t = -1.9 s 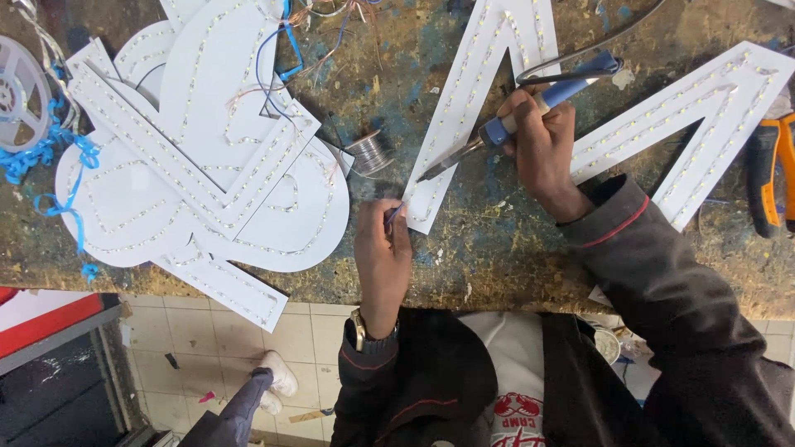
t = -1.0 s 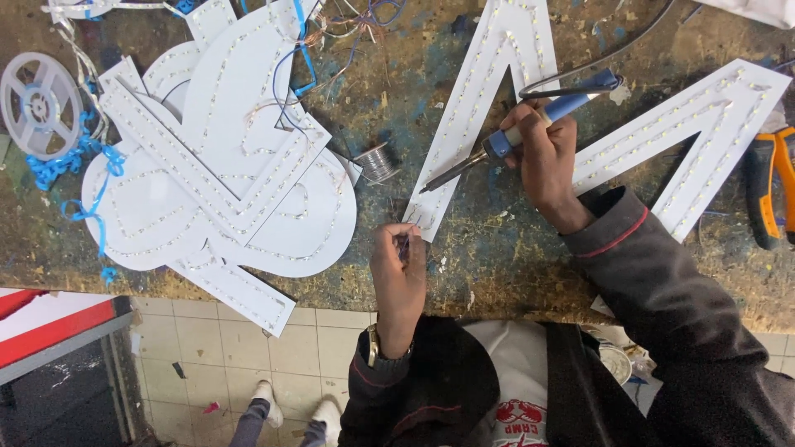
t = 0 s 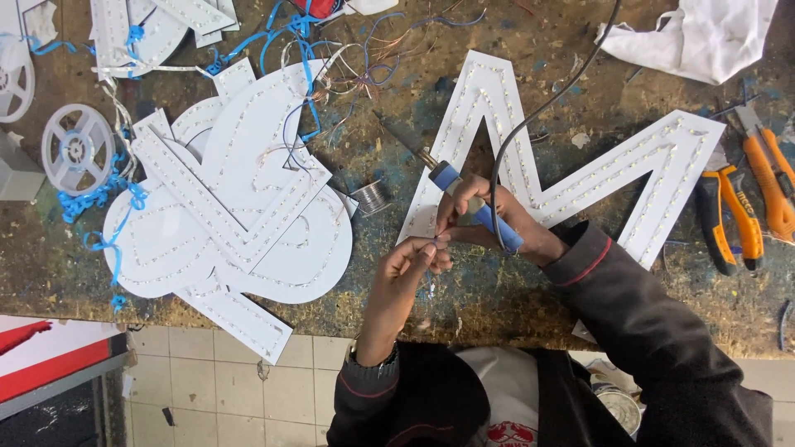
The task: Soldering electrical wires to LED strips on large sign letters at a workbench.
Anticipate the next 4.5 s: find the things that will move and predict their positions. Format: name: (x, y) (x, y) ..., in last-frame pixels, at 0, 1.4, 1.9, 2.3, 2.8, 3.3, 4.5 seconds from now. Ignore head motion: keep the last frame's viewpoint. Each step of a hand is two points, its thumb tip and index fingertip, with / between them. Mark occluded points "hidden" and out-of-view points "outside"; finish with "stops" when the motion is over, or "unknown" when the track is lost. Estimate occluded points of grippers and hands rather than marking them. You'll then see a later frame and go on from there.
blue-handled soldering iron: (450, 181) (486, 180) (487, 179) (486, 180) (488, 180) (495, 161) (490, 176)
short blue wire: (434, 257) (412, 269) (412, 270) (411, 270) (413, 270) (388, 264) (397, 256)
left hand: (431, 250)/(447, 250) (413, 248)/(418, 253) (411, 249)/(418, 254) (412, 249)/(417, 255) (414, 250)/(417, 256) (393, 248)/(394, 241) (406, 245)/(403, 237)
right hand: (483, 237)/(452, 212) (494, 153)/(480, 176) (496, 151)/(481, 174) (496, 151)/(481, 174) (500, 152)/(485, 173) (524, 143)/(489, 150) (485, 156)/(477, 170)

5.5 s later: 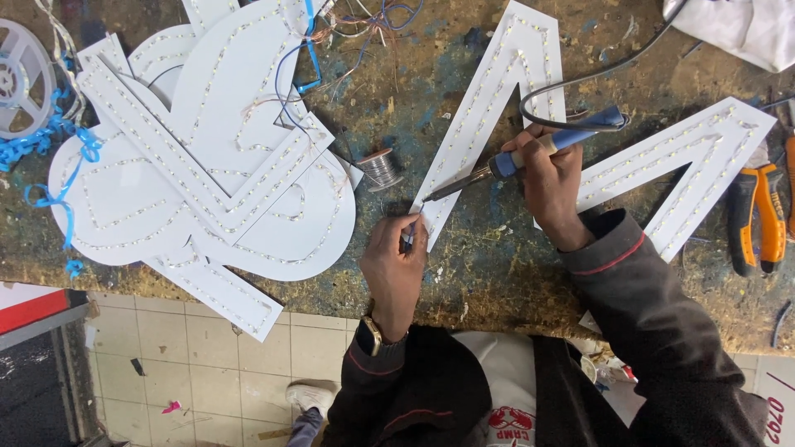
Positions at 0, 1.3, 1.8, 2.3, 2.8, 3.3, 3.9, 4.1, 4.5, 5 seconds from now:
blue-handled soldering iron: (522, 156) (526, 159) (525, 158) (531, 155) (543, 150) (568, 140) (558, 142) (553, 130) (569, 98) (567, 108)
thin orange wire: hidden hidden hidden hidden hidden hidden hidden outside (454, 143) (470, 182)
left hand: (420, 223)/(416, 215) (424, 223)/(418, 217) (424, 221)/(418, 218) (423, 225)/(419, 220) (425, 223)/(424, 223) (395, 191)/(395, 194) outside outside (448, 102)/(449, 86) (452, 208)/(464, 202)
right hand: (519, 134)/(507, 149) (521, 133)/(512, 149) (519, 133)/(510, 148) (529, 129)/(511, 146) (555, 136)/(535, 111) (592, 124)/(565, 111) (578, 118)/(546, 117) (594, 109)/(539, 106) (558, 127)/(567, 113) (521, 168)/(561, 133)

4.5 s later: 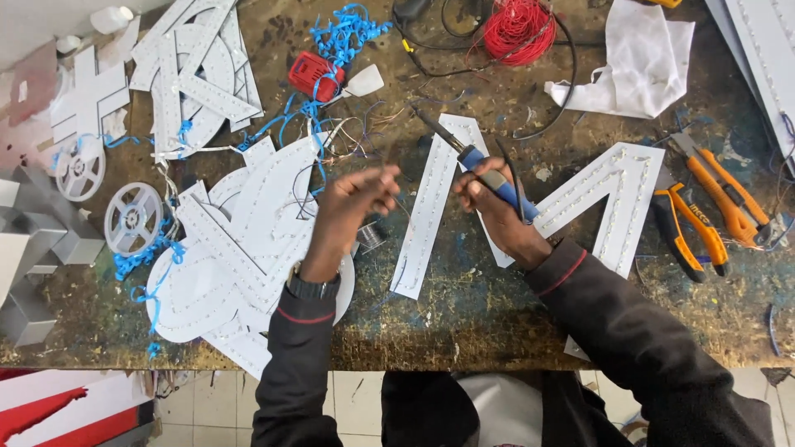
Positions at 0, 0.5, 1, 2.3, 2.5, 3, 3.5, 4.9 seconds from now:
blue-handled soldering iron: (475, 161) (466, 167) (453, 178) (403, 260) (419, 242) (559, 112) (537, 107) (513, 126)
thin orange wire: (400, 202) (423, 230) (420, 241) (410, 299) (378, 293) (337, 249) hidden hidden
left hand: (386, 176)/(391, 168) (418, 253)/(432, 250) (426, 263)/(440, 265) (414, 309)/(414, 307) (373, 304)/(369, 296) (325, 256)/(327, 250) (380, 182)/(376, 189) (391, 190)/(395, 177)
right hand: (473, 181)/(478, 171) (450, 211)/(467, 183) (438, 218)/(451, 191) (412, 291)/(407, 278) (420, 269)/(417, 254) (588, 113)/(578, 58) (556, 100)/(556, 67) (524, 122)/(544, 81)

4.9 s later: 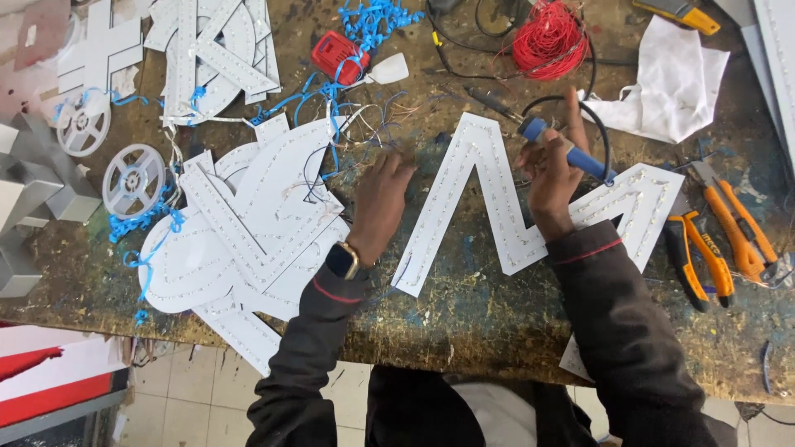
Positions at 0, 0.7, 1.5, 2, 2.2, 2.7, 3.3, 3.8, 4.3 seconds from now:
blue-handled soldering iron: (539, 134) (529, 132) (518, 151) (506, 166) (489, 179) (502, 169) (503, 171) (503, 172) (496, 177)
thin dark wire with copper ends: hidden hidden hidden hidden hidden hidden (405, 124) (413, 126) (384, 159)
left hand: (405, 183)/(411, 171) (333, 127)/(334, 117) (300, 128)/(302, 128) (319, 171)/(332, 172) (344, 223)/(353, 224) (286, 155)/(290, 153) (406, 122)/(401, 126) (414, 123)/(411, 122) (363, 119)/(380, 130)
right hand: (551, 131)/(576, 93) (544, 133)/(566, 93) (531, 145)/(520, 113) (514, 152)/(505, 152) (488, 158)/(481, 171) (509, 153)/(492, 164) (509, 156)/(493, 160) (508, 155)/(500, 155) (501, 162)/(485, 173)

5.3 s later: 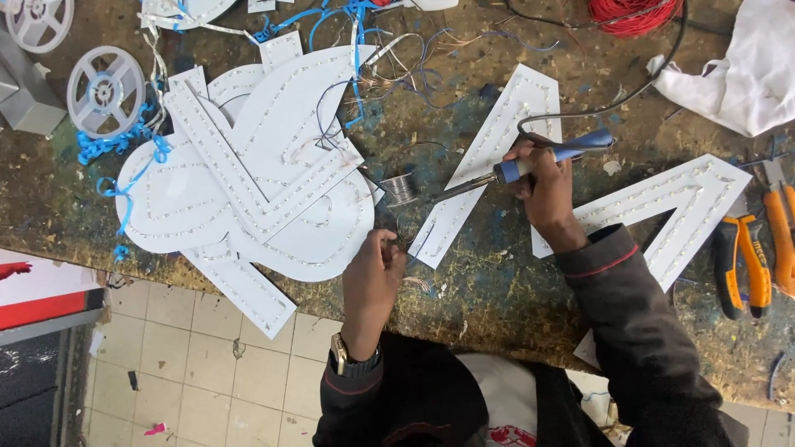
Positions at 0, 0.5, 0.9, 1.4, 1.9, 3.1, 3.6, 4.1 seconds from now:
thin dark wire with copper ends: (400, 248) (405, 259) (406, 257) (409, 259) (409, 259) (414, 241) stops
left hand: (399, 253)/(394, 243) (408, 250)/(404, 251) (404, 247)/(404, 246) (409, 249)/(411, 246) (410, 251)/(406, 253) (408, 242)/(412, 240) (415, 243)/(416, 247) (416, 242)/(419, 247)
right hand: (524, 153)/(513, 158) (527, 149)/(517, 155) (530, 147)/(515, 154) (530, 149)/(518, 156) (531, 149)/(516, 157) (521, 153)/(511, 163) (510, 156)/(497, 171) (504, 162)/(492, 173)

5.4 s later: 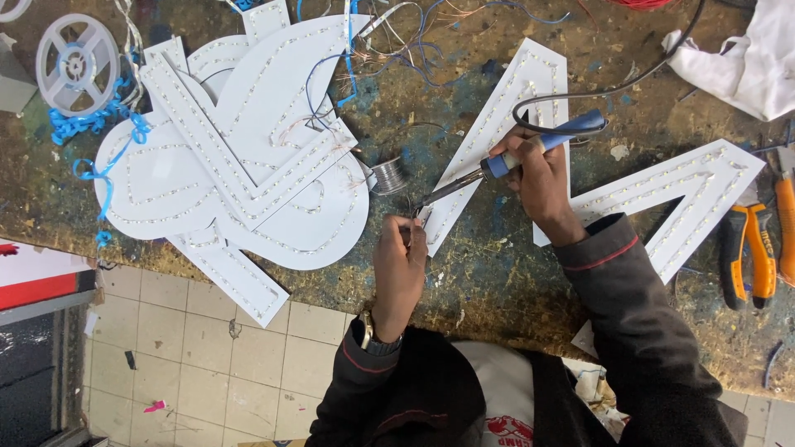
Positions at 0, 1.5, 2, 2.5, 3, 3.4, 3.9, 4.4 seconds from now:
thin dark wire with copper ends: (411, 225) (408, 220) (415, 226) (422, 248) (415, 228) stops
left hand: (416, 229)/(416, 232) (407, 223)/(408, 217) (424, 224)/(415, 223) (432, 241)/(427, 245) (421, 226)/(420, 234) stops
right hand: (510, 142)/(494, 156) (519, 137)/(501, 152) (528, 133)/(514, 144) (520, 136)/(504, 150) (508, 139)/(493, 151) stops

